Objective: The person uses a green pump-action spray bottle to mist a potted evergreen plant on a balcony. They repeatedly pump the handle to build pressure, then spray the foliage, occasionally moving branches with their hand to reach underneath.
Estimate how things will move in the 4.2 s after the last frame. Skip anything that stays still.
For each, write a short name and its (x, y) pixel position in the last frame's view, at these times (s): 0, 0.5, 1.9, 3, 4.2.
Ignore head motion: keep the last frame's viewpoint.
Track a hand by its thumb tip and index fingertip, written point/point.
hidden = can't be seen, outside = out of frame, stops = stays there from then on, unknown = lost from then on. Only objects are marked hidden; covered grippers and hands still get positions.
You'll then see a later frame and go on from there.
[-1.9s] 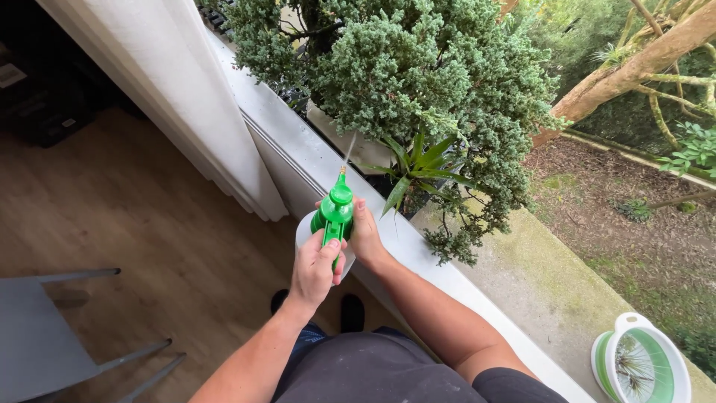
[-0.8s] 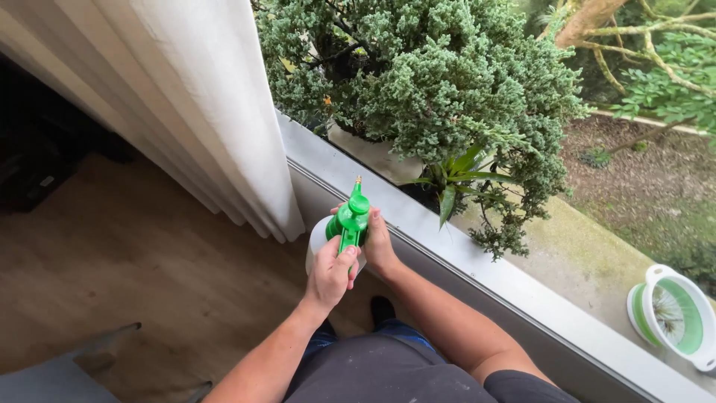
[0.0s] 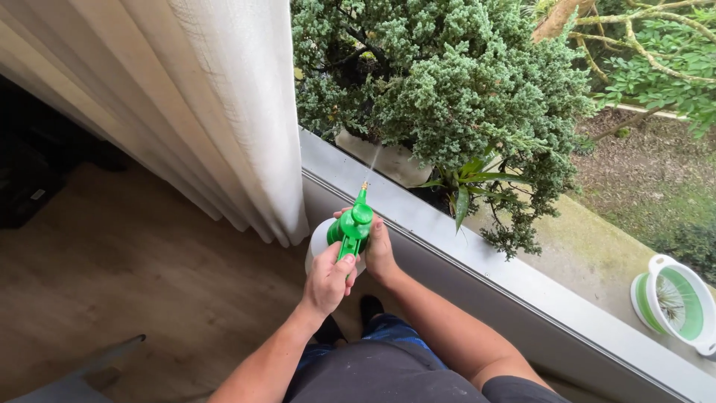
green and white pump spray bottle: (346, 237) (335, 202) (335, 122) (335, 116) (330, 118)
left hand: (351, 255)/(357, 266) (349, 207)/(345, 233) (360, 92)/(375, 44) (358, 87)/(366, 62) (356, 90)/(361, 61)
right hand: (383, 220)/(342, 212) (347, 223)/(326, 184) (359, 119)/(350, 101) (354, 112)/(346, 92) (351, 110)/(339, 92)

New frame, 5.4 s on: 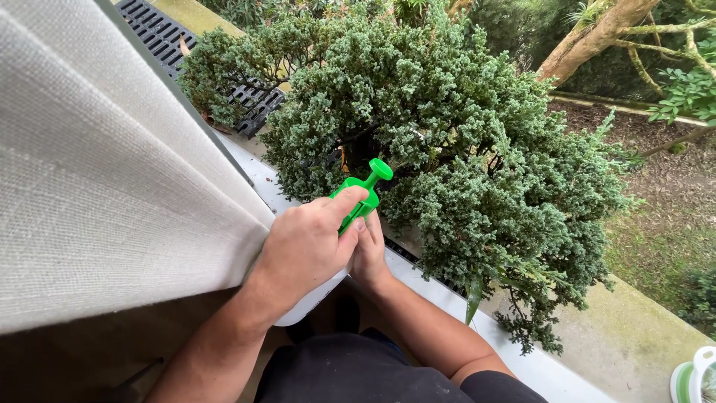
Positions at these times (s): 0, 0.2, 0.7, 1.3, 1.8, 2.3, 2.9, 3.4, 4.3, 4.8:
left hand: (358, 221)/(367, 189) (357, 224)/(367, 191) (350, 223)/(360, 189) (344, 223)/(350, 193) (346, 223)/(351, 193) (350, 223)/(359, 190) (345, 224)/(355, 194) (339, 223)/(344, 195) (344, 228)/(358, 189) (341, 232)/(351, 188)
right hand: (358, 219)/(351, 190) (358, 221)/(351, 192) (351, 218)/(342, 192) (345, 219)/(332, 196) (346, 220)/(334, 198) (351, 218)/(338, 192) (347, 222)/(336, 193) (339, 220)/(327, 194) (347, 224)/(336, 194) (345, 230)/(337, 197)

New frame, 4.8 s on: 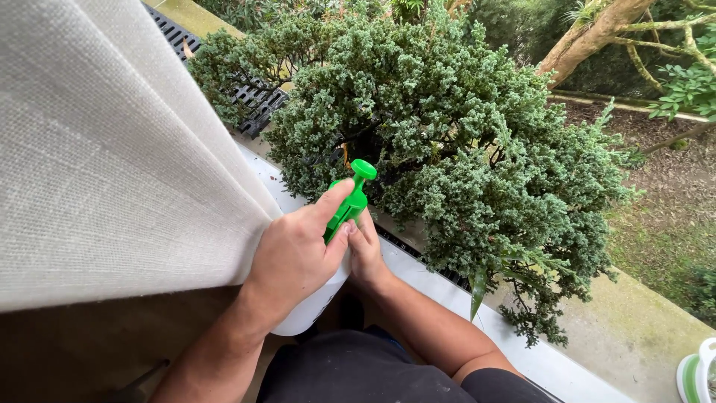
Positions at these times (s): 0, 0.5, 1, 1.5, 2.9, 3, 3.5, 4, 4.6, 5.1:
green and white pump spray bottle: (328, 238) (332, 268) (370, 318) outside outside outside outside outside outside outside
left hand: (347, 223)/(356, 180) (350, 264)/(352, 222) (394, 357)/(382, 324) outside outside outside outside (485, 402)/outside outside outside
right hand: (349, 224)/(341, 192) (353, 255)/(351, 216) (365, 324)/(375, 281) outside/(428, 377) outside/(429, 379) outside/(430, 383) (416, 402)/(436, 372) (409, 399)/(429, 373) (403, 392)/(421, 368) outside/(427, 370)

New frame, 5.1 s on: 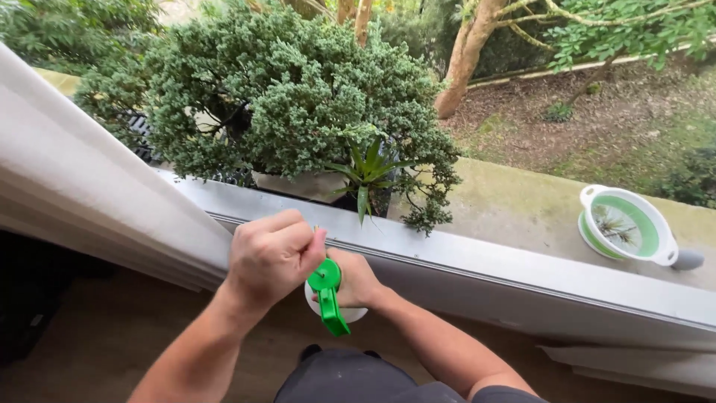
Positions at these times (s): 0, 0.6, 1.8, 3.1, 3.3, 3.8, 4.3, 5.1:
green and white pump spray bottle: (331, 289) (322, 281) (273, 251) (266, 264) (266, 265) (259, 266) (256, 264) (245, 243)
left hand: (320, 228)/(293, 259) (336, 238)/(321, 249) (280, 273)/(285, 289) (267, 280)/(276, 296) (268, 282)/(275, 297) (264, 283)/(272, 297) (261, 279)/(274, 294) (242, 238)/(262, 256)
right hand: (307, 302)/(324, 268) (307, 280)/(319, 258) (277, 240)/(264, 235) (270, 250)/(260, 244) (271, 250)/(260, 244) (262, 249)/(252, 246) (261, 248)/(248, 241) (245, 206)/(227, 218)

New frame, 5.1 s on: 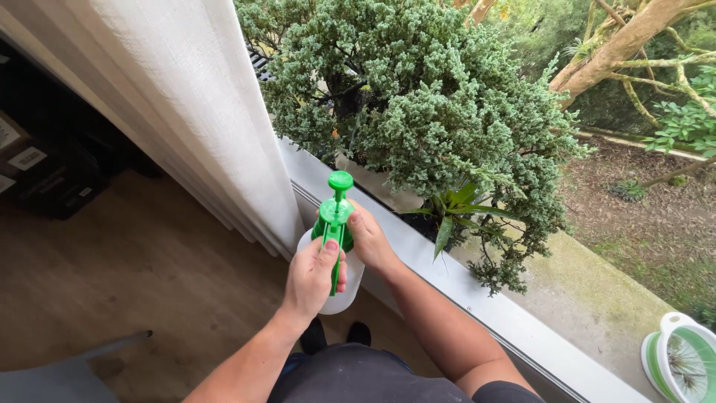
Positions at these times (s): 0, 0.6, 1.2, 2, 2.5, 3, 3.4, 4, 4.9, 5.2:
green and white pump spray bottle: (332, 243) (345, 219) (327, 184) (337, 180) (333, 178) (332, 177) (332, 178) (333, 180) (333, 171) (332, 144)
left hand: (333, 238)/(343, 262) (360, 213)/(330, 172) (347, 162)/(345, 134) (354, 164)/(347, 140) (348, 162)/(342, 140) (347, 162)/(340, 139) (349, 162)/(340, 140) (350, 166)/(341, 143) (342, 152)/(341, 129) (344, 138)/(342, 104)
right hand: (348, 207)/(321, 207) (352, 190)/(340, 180) (347, 182)/(339, 161) (354, 177)/(343, 161) (351, 174)/(339, 158) (348, 172)/(336, 156) (349, 173)/(336, 155) (350, 174)/(335, 158) (353, 182)/(340, 146) (341, 191)/(364, 133)

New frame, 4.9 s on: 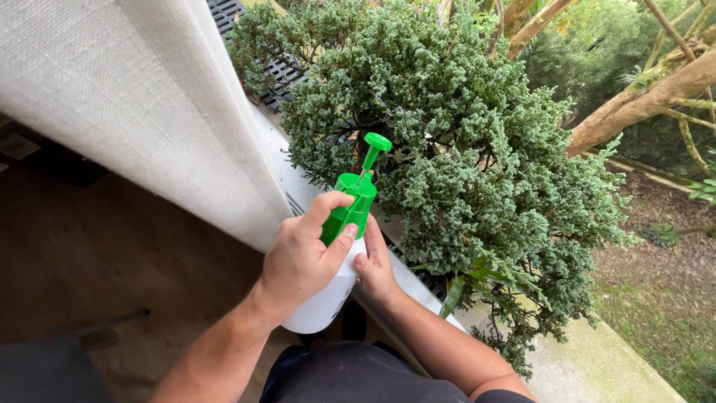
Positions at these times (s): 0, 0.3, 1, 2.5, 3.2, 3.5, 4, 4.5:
green and white pump spray bottle: (337, 241) (339, 220) (362, 199) (367, 210) (364, 211) (367, 210) (361, 218) (354, 220)
left hand: (349, 228)/(351, 203) (353, 214)/(357, 176) (398, 178)/(415, 138) (382, 197)/(389, 167) (376, 199)/(381, 166) (375, 199)/(396, 146) (365, 212)/(372, 170) (360, 216)/(363, 179)
right hand: (357, 256)/(352, 201) (340, 271)/(378, 204) (423, 236)/(414, 178) (417, 274)/(415, 208) stops

